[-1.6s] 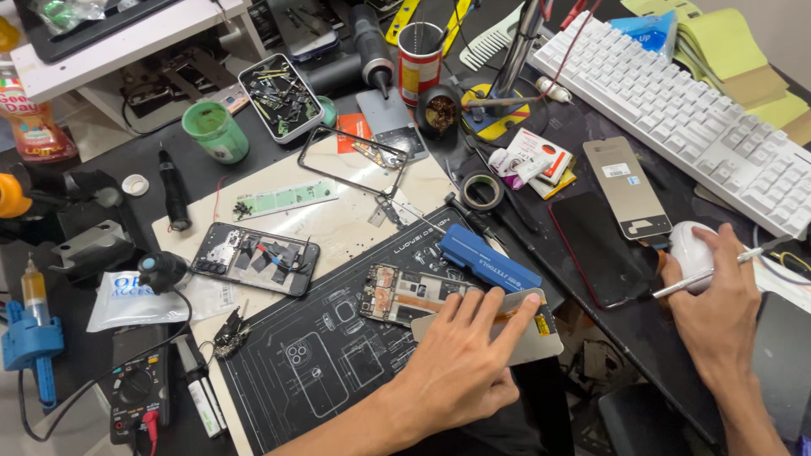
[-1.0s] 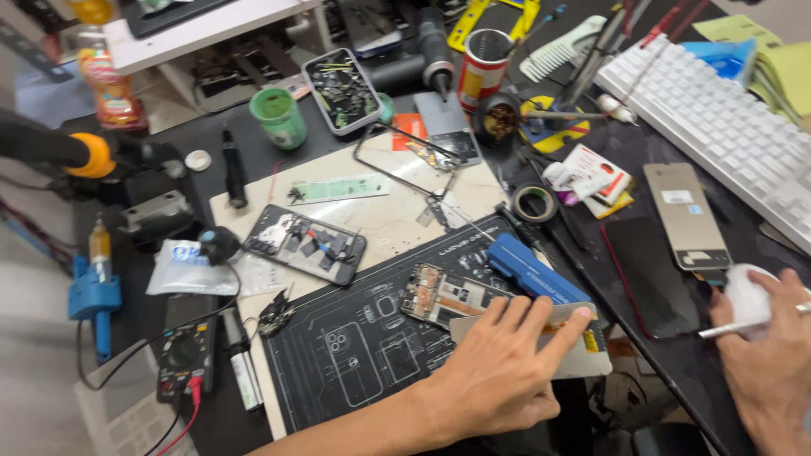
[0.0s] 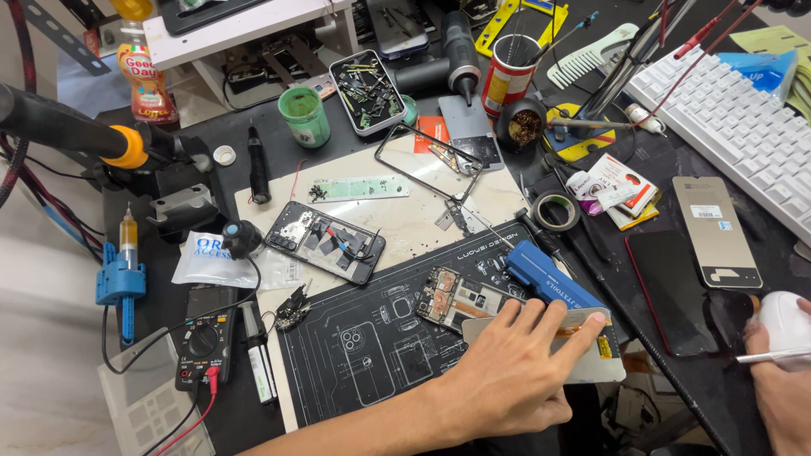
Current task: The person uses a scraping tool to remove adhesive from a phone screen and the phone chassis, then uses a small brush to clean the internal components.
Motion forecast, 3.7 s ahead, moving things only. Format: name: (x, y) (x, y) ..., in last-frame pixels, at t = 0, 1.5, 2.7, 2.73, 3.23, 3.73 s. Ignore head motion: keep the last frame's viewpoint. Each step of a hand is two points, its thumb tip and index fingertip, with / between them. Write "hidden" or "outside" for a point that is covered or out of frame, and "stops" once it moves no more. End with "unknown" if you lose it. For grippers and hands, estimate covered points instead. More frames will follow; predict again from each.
phone screen panel with orange flex cable: (542, 348) (539, 351) (528, 348) (528, 348) (524, 353) (495, 349)
silver scraping knife: (776, 357) (765, 356) (746, 366) (744, 366) (744, 366) (752, 363)
white computer mouse: (788, 327) (778, 329) (750, 333) (750, 333) (754, 336) (764, 337)
left hand: (556, 401)/(598, 313) (550, 404)/(593, 317) (541, 401)/(579, 317) (541, 401)/(579, 317) (538, 405)/(574, 320) (512, 396)/(539, 310)
right hand: (753, 332)/(794, 312) (759, 324)/(765, 323) (736, 316)/(732, 317) (735, 315)/(730, 316) (738, 318)/(732, 319) (751, 328)/(744, 330)

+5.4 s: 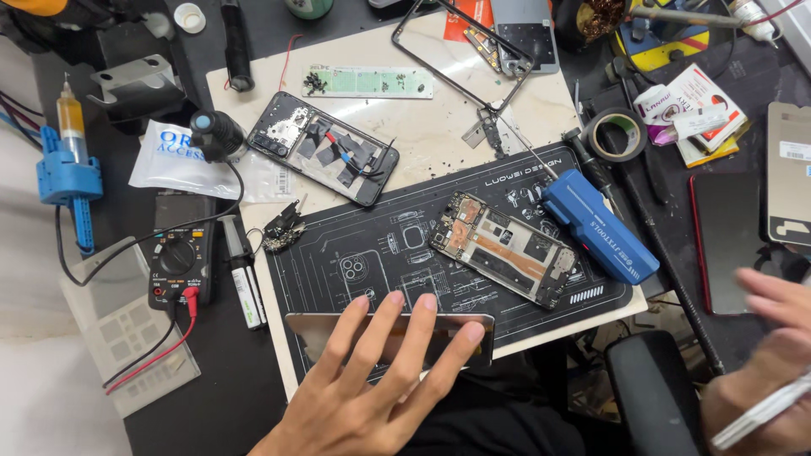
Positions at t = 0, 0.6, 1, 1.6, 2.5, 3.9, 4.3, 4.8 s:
phone screen panel with orange flex cable: (389, 339) (356, 295) (352, 292) (359, 276) (353, 276) (356, 272) (366, 275) (361, 278)
silver scraping knife: (764, 410) (496, 364) (490, 360) (483, 368) (474, 362) (486, 354) (468, 332) (463, 321)
left hand: (436, 363)/(477, 328) (362, 355)/(422, 292) (422, 364)/(393, 275) (408, 346)/(389, 258) (405, 345)/(388, 258) (407, 346)/(390, 252) (408, 337)/(356, 224) (412, 340)/(347, 231)
right hand: (791, 370)/(740, 313) (464, 329)/(465, 309) (458, 334)/(469, 323) (455, 340)/(464, 330) (449, 339)/(455, 326) (457, 328)/(462, 313) (431, 320)/(434, 284) (428, 316)/(433, 286)

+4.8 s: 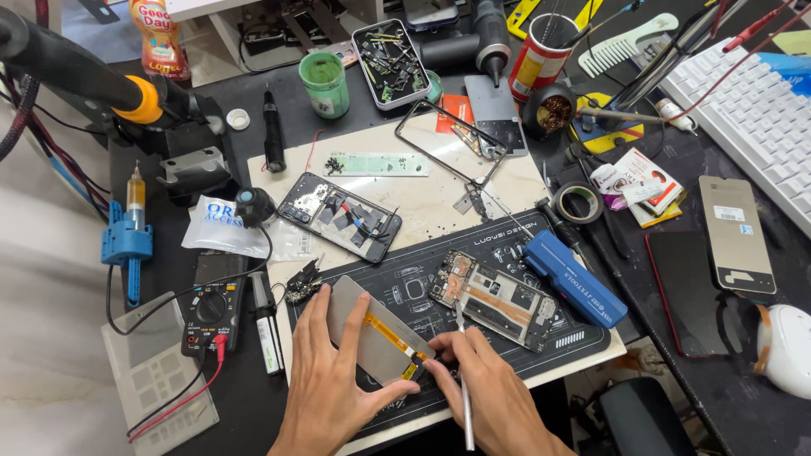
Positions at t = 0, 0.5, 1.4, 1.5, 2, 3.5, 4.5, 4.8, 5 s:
phone screen panel with orange flex cable: (371, 333) (371, 332) (373, 333) (378, 332) (374, 301) (400, 306) (405, 302) (407, 305) (388, 298)
silver scraping knife: (464, 374) (462, 369) (464, 367) (470, 369) (522, 346) (512, 363) (532, 353) (532, 361) (546, 368)
left hand: (418, 391)/(360, 289) (407, 346)/(333, 260) (349, 311)/(336, 253) (348, 303)/(350, 269) (378, 323)/(391, 323) (394, 311)/(406, 299) (392, 310)/(407, 298) (391, 309)/(404, 294) (377, 300)/(393, 290)
right hand: (431, 368)/(435, 341) (427, 365)/(435, 337) (428, 360)/(433, 340) (433, 359)/(436, 348) (462, 323)/(464, 322) (471, 346)/(478, 338) (478, 335)/(479, 355) (490, 333)/(490, 339) (507, 342)/(509, 351)

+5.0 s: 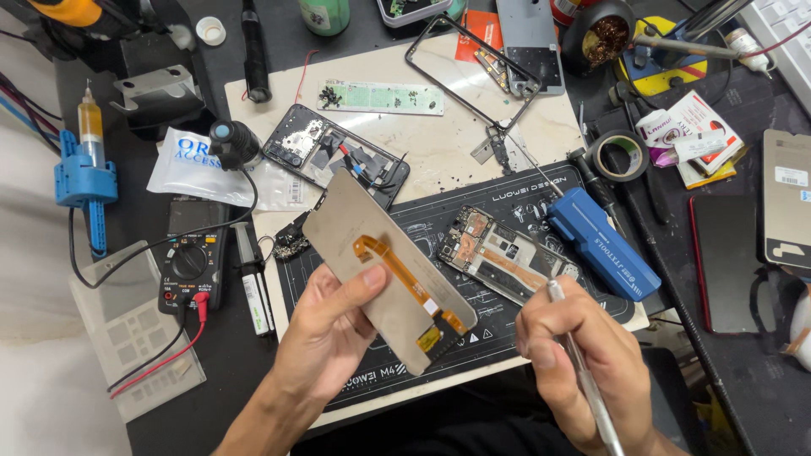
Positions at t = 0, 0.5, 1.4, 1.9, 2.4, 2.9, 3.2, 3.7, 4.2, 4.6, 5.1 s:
phone screen panel with orange flex cable: (389, 272) (387, 283) (404, 295) (402, 286) (429, 311) (462, 354) (478, 391) (486, 388) (484, 390) (408, 358) (396, 340)
silver scraping knife: (584, 371) (590, 357) (550, 356) (547, 352) (615, 360) (607, 364) (637, 363) (651, 365) (593, 336) (503, 366) (458, 399)
left hand: (376, 275)/(395, 261) (377, 305)/(389, 283) (419, 326)/(427, 312) (415, 311)/(426, 306) (423, 328)/(437, 317) (454, 372)/(463, 366) (477, 414)/(484, 412) (490, 418)/(489, 413) (483, 414)/(487, 406) (412, 366)/(412, 334) (358, 365)/(338, 328)
right hand: (537, 337)/(537, 345) (516, 327)/(506, 308) (498, 347)/(512, 327) (498, 340)/(514, 321) (553, 313)/(556, 332) (533, 340)/(521, 316) (547, 346)/(534, 317) (557, 331)/(547, 325) (547, 295)/(548, 293) (445, 392)/(472, 347) (427, 417)/(441, 388)

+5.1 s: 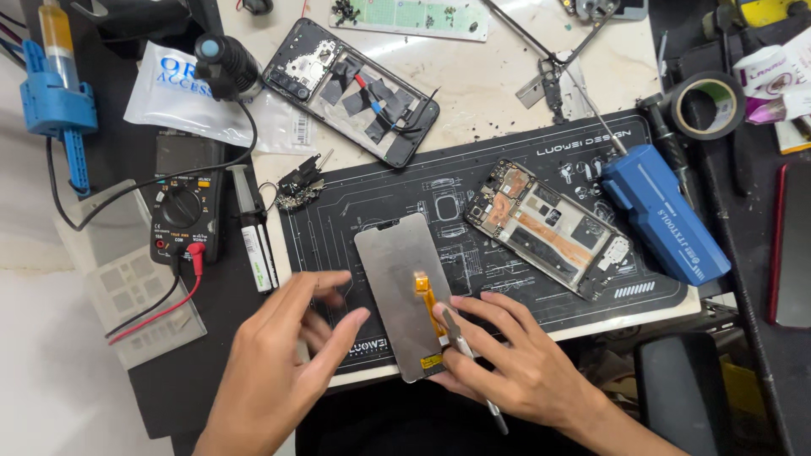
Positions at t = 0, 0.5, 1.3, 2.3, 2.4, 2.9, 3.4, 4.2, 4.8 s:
phone screen panel with orange flex cable: (409, 298) (415, 297) (419, 307) (410, 308) (408, 307) (391, 292) (375, 283) stops
silver scraping knife: (473, 367) (501, 323) (494, 321) (490, 311) (488, 310) (499, 328) (502, 356) (491, 354) (497, 350)
left hand: (366, 324)/(346, 280) (450, 387)/(411, 243) (449, 396)/(423, 258) (431, 395)/(426, 255) (430, 396)/(427, 255) (411, 357)/(382, 237) (415, 309)/(422, 243) stops
right hand: (437, 381)/(456, 355) (481, 303)/(483, 284) (462, 294)/(477, 278) (461, 290)/(471, 269) (460, 289)/(472, 269) (474, 306)/(487, 284) (473, 326)/(489, 315) (468, 323)/(478, 315) (468, 327)/(481, 312)

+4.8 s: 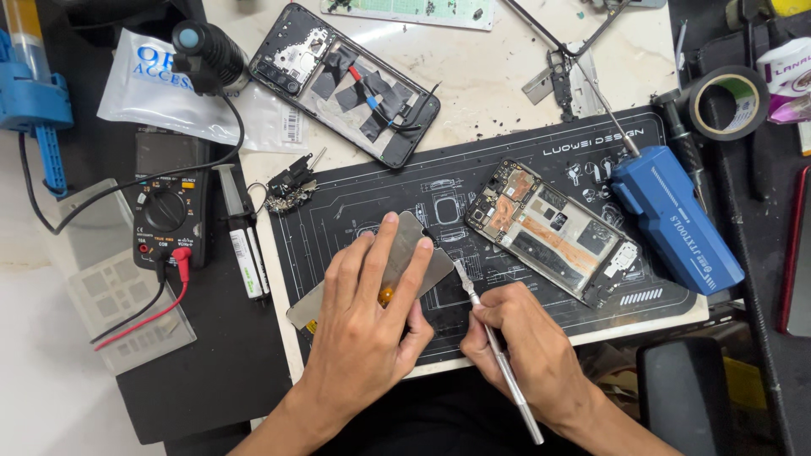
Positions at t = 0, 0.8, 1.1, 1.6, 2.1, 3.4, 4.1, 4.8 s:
silver scraping knife: (498, 351) (512, 353) (518, 359) (511, 350) (522, 358) (518, 352) (514, 347) (510, 339)
left hand: (415, 309)/(426, 241) (418, 325)/(443, 265) (420, 328)/(447, 271) stops
right hand: (469, 325)/(483, 312) (481, 328)/(495, 317) (483, 331)/(500, 323) (480, 330)/(491, 315) (484, 330)/(499, 319) (479, 326)/(494, 311) (478, 324)/(493, 308) (477, 318)/(490, 303)

